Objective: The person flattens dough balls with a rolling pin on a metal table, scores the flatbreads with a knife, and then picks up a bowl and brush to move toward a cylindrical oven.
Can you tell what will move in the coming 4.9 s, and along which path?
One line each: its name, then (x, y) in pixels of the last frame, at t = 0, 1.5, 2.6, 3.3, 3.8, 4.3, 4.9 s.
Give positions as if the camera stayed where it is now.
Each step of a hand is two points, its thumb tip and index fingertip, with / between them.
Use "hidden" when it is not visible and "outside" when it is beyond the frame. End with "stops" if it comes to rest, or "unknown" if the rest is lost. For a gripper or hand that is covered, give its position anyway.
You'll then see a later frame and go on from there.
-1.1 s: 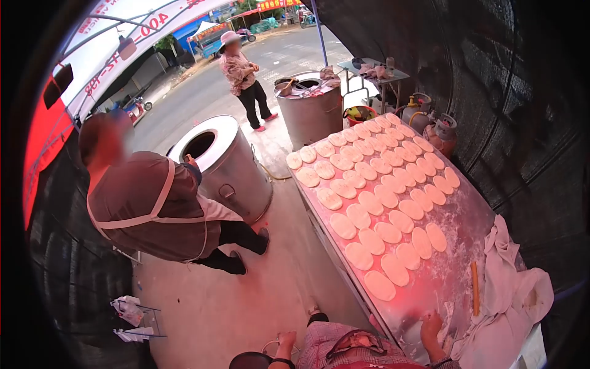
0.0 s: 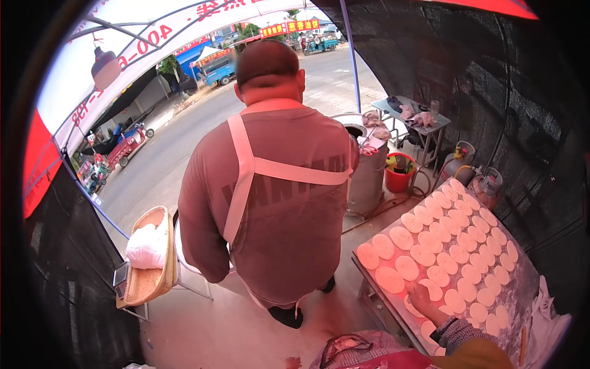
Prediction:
small metal saucepan with orange brush: hidden hidden (222, 176) (222, 176) (226, 174) (165, 205) (137, 260)
white quilted cloth cover: (147, 247) (147, 247) (147, 247) (147, 247) (147, 247) (147, 247) (136, 240)
left hand: (300, 360)/(300, 358) (304, 363)/(301, 361) outside (164, 294)/(166, 296) (174, 320)/(176, 325) (158, 289)/(159, 291) (136, 249)/(134, 241)
right hand: (408, 285)/(410, 292) (333, 237)/(336, 244) (207, 329)/(214, 329) (198, 203)/(200, 206) (232, 176)/(234, 177) (170, 205)/(172, 201) (140, 264)/(145, 261)

